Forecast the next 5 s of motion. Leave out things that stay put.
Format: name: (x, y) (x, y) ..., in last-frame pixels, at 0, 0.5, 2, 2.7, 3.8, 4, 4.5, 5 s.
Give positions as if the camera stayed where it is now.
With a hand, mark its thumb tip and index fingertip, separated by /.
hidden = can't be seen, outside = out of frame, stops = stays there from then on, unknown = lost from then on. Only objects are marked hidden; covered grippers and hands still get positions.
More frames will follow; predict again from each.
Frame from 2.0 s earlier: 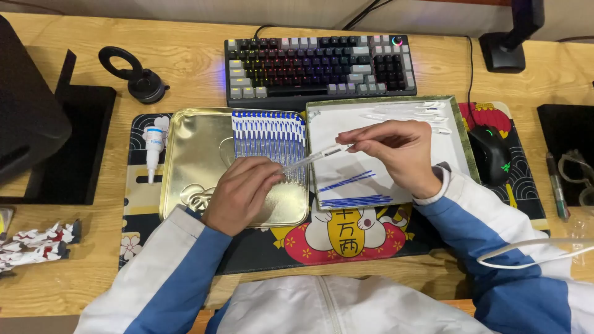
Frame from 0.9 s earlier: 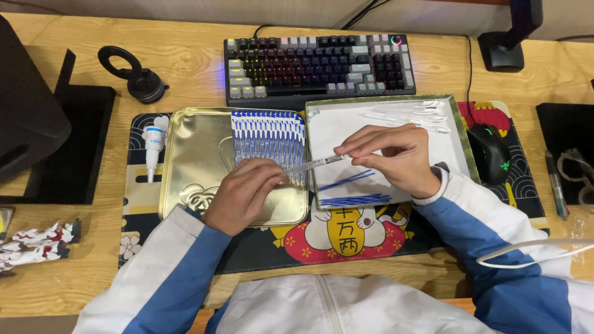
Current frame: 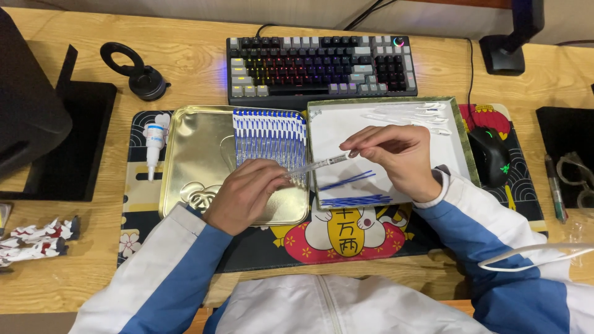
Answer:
clear pen barrel with white clip: (314, 166) (313, 169) (302, 157) (303, 157) (302, 163) stops
blue ink refill: (346, 180) (346, 180) (382, 174) (393, 130) (295, 166) stops
blue pen plunger: hidden hidden hidden hidden hidden hidden (451, 185) (440, 161)
right hand: (360, 153)/(359, 150) (344, 173)/(340, 156) (370, 167)/(361, 167) (379, 136)/(365, 132) (432, 186)/(420, 167) (442, 195)/(433, 186) (442, 191)/(438, 190) (421, 172)/(420, 163)

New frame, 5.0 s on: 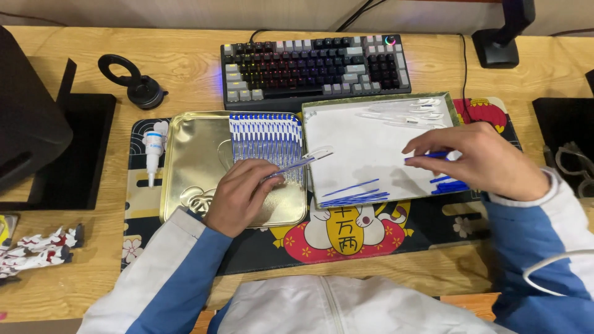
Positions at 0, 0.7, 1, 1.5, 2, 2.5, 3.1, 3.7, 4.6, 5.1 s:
clear pen barrel with white clip: (298, 165) (301, 169) (303, 172) (302, 170) (302, 175) (299, 180) (305, 181) (304, 187) (296, 196) (234, 152)
blue ink refill: (291, 168) (293, 172) (294, 175) (294, 173) (294, 177) (293, 181) (295, 181) (296, 186) hidden hidden
blue pen plunger: (430, 156) (359, 147) (364, 141) (363, 144) (361, 161) (361, 167) (353, 178) (342, 187) (326, 187) (259, 120)
left hand: (278, 181)/(279, 172) (279, 184)/(282, 175) (280, 186)/(284, 176) (276, 185)/(281, 175) (277, 185)/(282, 176) (279, 187)/(288, 180) (279, 186)/(287, 174) (283, 189)/(292, 175) (293, 202)/(302, 188) (241, 153)/(245, 136)
right hand: (412, 167)/(411, 158) (344, 156)/(340, 148) (348, 149)/(345, 143) (346, 154)/(345, 146) (348, 173)/(341, 170) (345, 181)/(334, 181) (357, 196)/(315, 176) (336, 199)/(318, 183) (307, 197)/(291, 184) (346, 145)/(330, 124)

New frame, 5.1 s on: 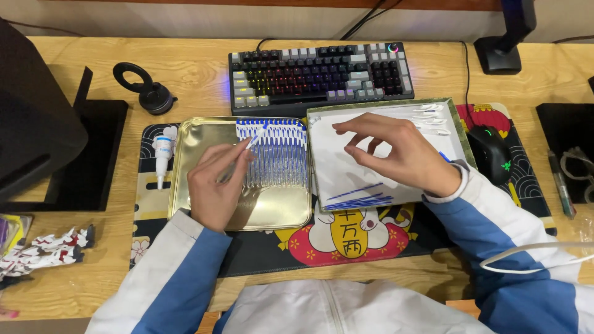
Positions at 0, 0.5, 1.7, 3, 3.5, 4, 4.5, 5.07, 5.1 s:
clear pen barrel with white clip: (241, 156) (221, 148) (234, 153) (235, 153) (234, 147) stops
blue pen plunger: (265, 125) (241, 120) hidden hidden hidden hidden hidden hidden hidden
clear pen barrel with white clip: hidden hidden hidden (387, 125) (379, 122) (317, 179) (317, 178) (313, 173) (313, 173)
left hand: (248, 156)/(252, 140) (223, 145)/(228, 135) (237, 154)/(231, 142) (240, 142)/(228, 130) (225, 136)/(225, 120) (270, 174)/(280, 154) (289, 187)/(300, 171) stops
right hand: (349, 149)/(333, 128) (369, 141)/(363, 130) (391, 147)/(388, 141) (396, 136)/(399, 126) (383, 130)/(386, 122) (328, 184)/(309, 172) (324, 183)/(307, 177) (353, 178)/(347, 167) (354, 180)/(348, 169)

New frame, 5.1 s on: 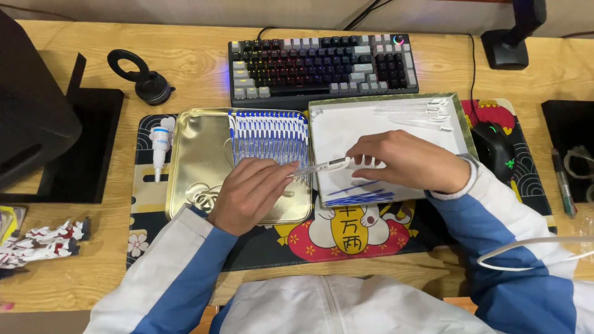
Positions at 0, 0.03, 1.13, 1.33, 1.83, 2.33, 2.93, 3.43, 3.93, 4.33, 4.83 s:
clear pen barrel with white clip: (316, 168) (315, 168) (272, 122) (266, 120) (268, 119) (271, 120) (271, 123) (287, 138) (296, 144) stops
small metal spring: hidden hidden hidden hidden hidden hidden hidden (336, 145) (330, 138) (347, 112) (347, 112)
small metal spring: hidden hidden hidden hidden hidden hidden hidden (336, 137) (329, 134) (333, 129) (347, 127)
left hand: (288, 181)/(298, 166) (288, 181)/(297, 166) (260, 152)/(260, 137) (257, 150)/(257, 137) (256, 151)/(259, 132) (259, 151)/(261, 135) (258, 152)/(261, 137) (269, 162)/(274, 148) (274, 166)/(281, 153) stops
right hand: (356, 174)/(349, 162) (357, 176)/(351, 165) (364, 193)/(365, 194) (353, 191)/(357, 189) (330, 151)/(315, 122) (338, 142)/(322, 122) (344, 135)/(344, 133) (335, 140)/(334, 134) (336, 138)/(328, 132) (337, 134)/(331, 126) (346, 124)/(348, 120)

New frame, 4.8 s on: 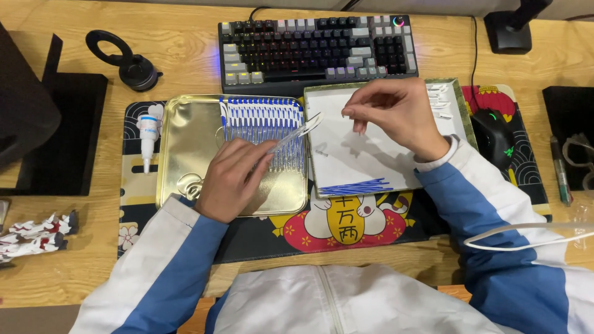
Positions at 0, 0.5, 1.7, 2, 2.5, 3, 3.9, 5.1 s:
clear pen barrel with white clip: (293, 135) (306, 144) (287, 136) (289, 134) (238, 127) (252, 126) (280, 135) (306, 147)
blue ink refill: hidden hidden (352, 186) (352, 186) (352, 186) (351, 187) (393, 104) (326, 137)
small metal spring: (345, 115) (337, 126) hidden hidden hidden hidden hidden hidden
left hand: (270, 160)/(278, 145) (277, 165)/(288, 150) (270, 162)/(278, 157) (269, 161)/(277, 157) (256, 153)/(266, 147) (258, 149)/(265, 143) (270, 160)/(282, 151) (275, 166)/(291, 151)
right hand: (344, 113)/(346, 109) (336, 128)/(336, 118) (317, 168)/(322, 156) (322, 141)/(318, 137) (355, 190)/(351, 181) (353, 190)/(355, 187) (378, 114)/(360, 112) (334, 158)/(316, 111)

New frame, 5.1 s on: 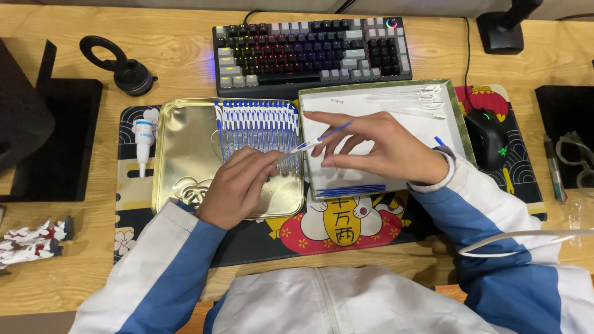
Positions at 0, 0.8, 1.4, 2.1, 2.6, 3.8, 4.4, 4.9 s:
clear pen barrel with white clip: (299, 149) (289, 149) (289, 148) (291, 149) (305, 155) (298, 152) (298, 153) (297, 163)
blue ink refill: (317, 140) (286, 151) (286, 150) (287, 152) (296, 158) (290, 154) (290, 155) (289, 165)
blue pen plunger: hidden hidden (442, 175) (398, 143) (353, 135) (348, 136) (347, 138) (344, 151)
right hand: (326, 161)/(307, 114) (427, 177)/(427, 175) (441, 183)/(437, 177) (375, 154)/(365, 150) (335, 147)/(333, 142) (332, 146)/(332, 138) (330, 151)/(330, 143) (331, 161)/(331, 150)

